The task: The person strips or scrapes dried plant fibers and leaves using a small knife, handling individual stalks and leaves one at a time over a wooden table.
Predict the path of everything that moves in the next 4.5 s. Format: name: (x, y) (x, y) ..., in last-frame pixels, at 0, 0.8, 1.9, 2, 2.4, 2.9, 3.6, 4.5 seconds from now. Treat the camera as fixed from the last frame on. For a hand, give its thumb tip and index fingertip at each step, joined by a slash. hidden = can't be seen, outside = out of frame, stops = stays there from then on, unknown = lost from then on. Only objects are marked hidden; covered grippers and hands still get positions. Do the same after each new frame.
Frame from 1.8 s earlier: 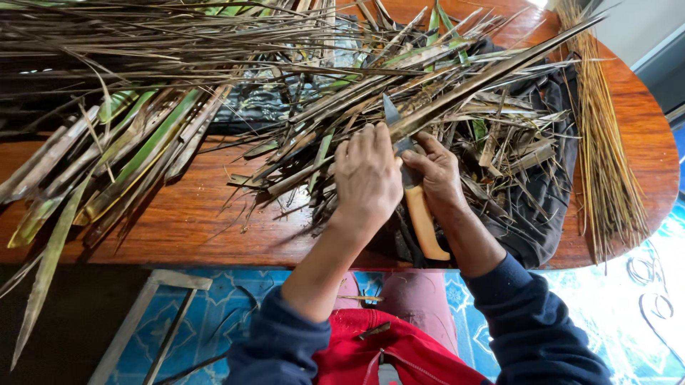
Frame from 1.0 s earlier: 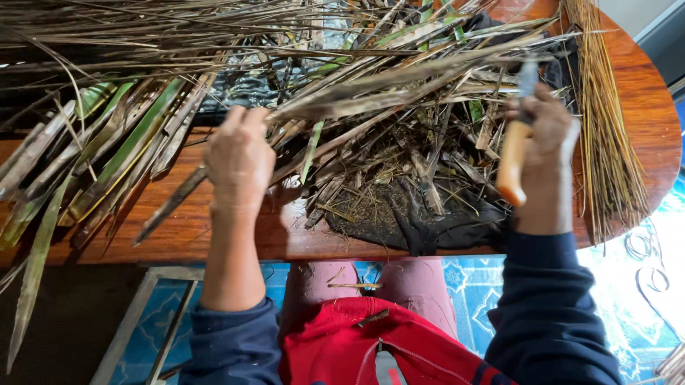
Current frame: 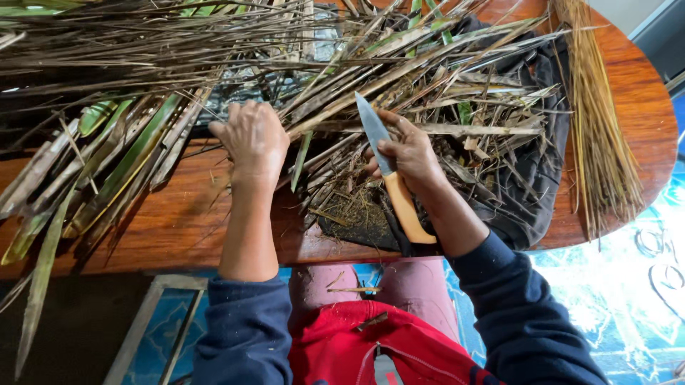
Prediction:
small knife with orange handle: (391, 175) (417, 168) (402, 182) (402, 182) (415, 171) (397, 186) (390, 196) (417, 163)
long dried palm leaf: (348, 98) (360, 104) (403, 96) (405, 97) (406, 109) (376, 102) (367, 106) (397, 110)
left hand: (269, 120)/(272, 129) (338, 117)/(347, 121) (348, 157)/(354, 142) (349, 162)/(354, 146) (345, 182)/(352, 178) (347, 172)/(361, 168) (333, 181)/(345, 175) (324, 198)/(331, 176)
right hand: (379, 145)/(381, 116) (413, 128)/(399, 99) (386, 149)/(375, 117) (386, 149)/(373, 120) (405, 132)/(393, 110) (378, 154)/(368, 123) (369, 163)/(358, 135) (407, 132)/(400, 110)

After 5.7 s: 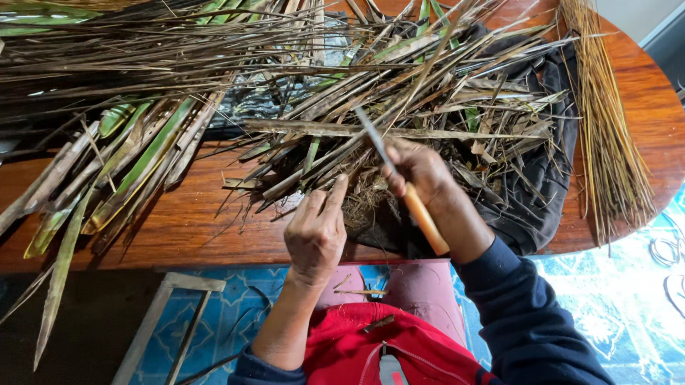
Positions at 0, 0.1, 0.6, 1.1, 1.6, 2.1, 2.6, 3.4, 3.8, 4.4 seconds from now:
small knife with orange handle: (405, 184) (418, 170) (392, 197) (390, 201) (391, 200) (390, 201) (400, 184) (388, 197) (397, 184) (387, 197)
long dried palm leaf: (391, 126) (395, 127) (371, 127) (366, 128) (366, 130) (366, 132) (374, 132) (367, 132) (368, 138) (353, 141)
left hand: (331, 197)/(346, 177) (325, 201)/(340, 183) (314, 190)/(319, 183) (315, 190)/(319, 187) (312, 191)/(317, 185) (307, 195)/(313, 188) (315, 200)/(306, 188) (312, 195)/(311, 195) (297, 207)/(298, 205) (331, 171)/(337, 168)
right hand: (390, 150)/(384, 142) (407, 138)/(400, 126) (374, 167)/(359, 141) (369, 170)/(355, 146) (376, 168)/(361, 141) (374, 170)/(359, 144) (389, 151)/(380, 130) (371, 167)/(360, 136) (383, 154)/(375, 125) (366, 171)/(355, 148)

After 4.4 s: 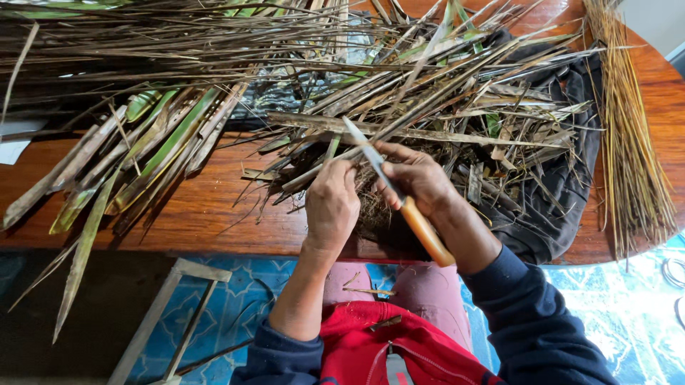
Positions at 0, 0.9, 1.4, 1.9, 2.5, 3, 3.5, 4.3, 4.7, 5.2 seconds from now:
small knife with orange handle: (402, 197) (486, 133) (506, 123) (395, 191) (393, 201) (401, 185) (400, 189) (402, 187) (395, 198) (416, 173)
long dried palm leaf: (372, 139) (322, 138) (302, 124) (359, 139) (366, 150) (370, 145) (367, 145) (370, 152) (361, 154) (356, 170)
left hand: (349, 167)/(355, 165) (238, 169)/(247, 173) (206, 133)/(221, 130) (338, 150)/(341, 147) (347, 170)/(349, 170) (339, 177)/(344, 178) (334, 179)/(336, 181) (338, 187)/(340, 189) (345, 186)/(344, 185) (323, 196)/(324, 204)
right hand: (383, 170)/(374, 145) (491, 104)/(493, 90) (524, 97)/(524, 87) (376, 164)/(366, 130) (378, 162)/(367, 146) (383, 152)/(374, 138) (385, 157)/(376, 128) (384, 156)/(373, 133) (374, 169)/(362, 145) (404, 139)/(397, 135)

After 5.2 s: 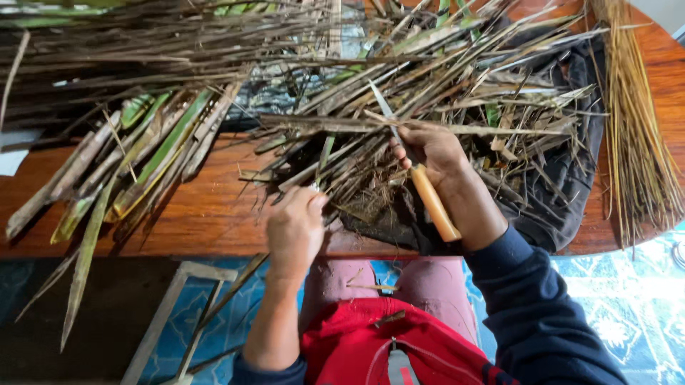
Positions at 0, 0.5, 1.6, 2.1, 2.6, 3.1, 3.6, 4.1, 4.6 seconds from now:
small knife with orange handle: (414, 167) (426, 159) (471, 145) (458, 214) (392, 283) (422, 200) (404, 263) (427, 274) (430, 271)
long dried palm leaf: (353, 166) (312, 201) (178, 275) (206, 262) (330, 227) (325, 232) (335, 225) (333, 231) (331, 244)
left hand: (320, 193)/(322, 202) (293, 219)/(295, 226) (171, 283)/(181, 285) (223, 247)/(228, 250) (325, 225)/(329, 226) (321, 247)/(326, 247) (335, 244)/(341, 245) (330, 245)/(338, 244) (333, 255)/(335, 257)
right hand: (400, 133)/(394, 129) (415, 125)/(412, 121) (454, 116)/(451, 112) (440, 180)/(433, 161) (358, 242)/(343, 212) (395, 153)/(384, 150) (374, 216)/(356, 199) (386, 227)/(368, 193) (400, 226)/(380, 189)

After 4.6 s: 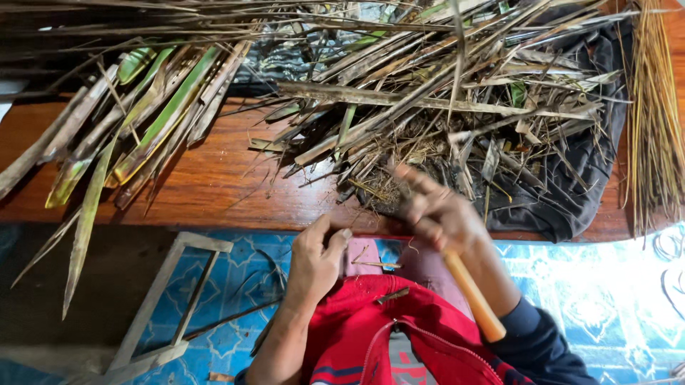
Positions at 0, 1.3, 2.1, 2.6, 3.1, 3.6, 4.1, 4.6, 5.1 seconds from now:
small knife with orange handle: (445, 251) (431, 237) (411, 255) (413, 264) (434, 215) (419, 251) (445, 186) (437, 207) (426, 221)
long dried palm leaf: (345, 219) (244, 175) (348, 187) (344, 201) (357, 211) (363, 191) (361, 203) (359, 205) (361, 191)
left hand: (346, 231)/(348, 233) (237, 177)/(242, 175) (340, 202)/(349, 201) (337, 218)/(339, 221) (355, 231)/(358, 226) (361, 192)/(366, 194) (360, 213)/(366, 213) (360, 220)/(366, 217) (359, 197)/(362, 194)
right hand: (417, 204)/(397, 165) (412, 188)/(397, 160) (385, 202)/(366, 165) (392, 209)/(376, 178) (420, 165)/(410, 139) (390, 206)/(374, 172) (431, 138)/(421, 114) (414, 164)/(404, 160) (404, 172)/(390, 147)

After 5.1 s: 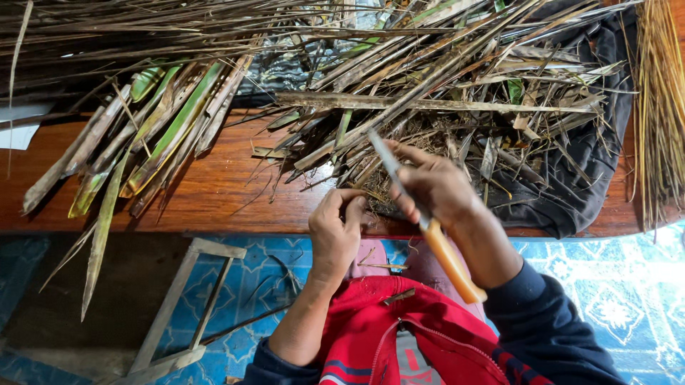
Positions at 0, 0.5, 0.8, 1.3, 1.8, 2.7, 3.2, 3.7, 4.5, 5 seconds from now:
small knife with orange handle: (425, 220) (446, 188) (422, 231) (455, 192) (427, 250) (460, 190) (438, 235) (429, 236) (446, 211) (409, 258)
long dried palm leaf: (360, 192) (358, 206) (355, 195) (355, 201) (361, 193) (360, 211) (367, 212) (365, 210) (356, 216) (352, 194)
left hand: (358, 198)/(361, 196) (360, 213)/(362, 216) (351, 203)/(352, 205) (354, 214)/(358, 213) (356, 199)/(361, 198) (358, 226)/(364, 226) (367, 222)/(372, 218) (364, 215)/(366, 214) (354, 223)/(356, 225) (355, 199)/(362, 201)
right hand: (401, 173)/(388, 148) (430, 139)/(422, 114) (397, 179)/(385, 158) (440, 138)/(428, 113) (411, 201)/(401, 162) (445, 142)/(430, 120) (414, 186)/(404, 155) (406, 188)/(391, 175) (428, 162)/(419, 134) (380, 211)/(369, 184)

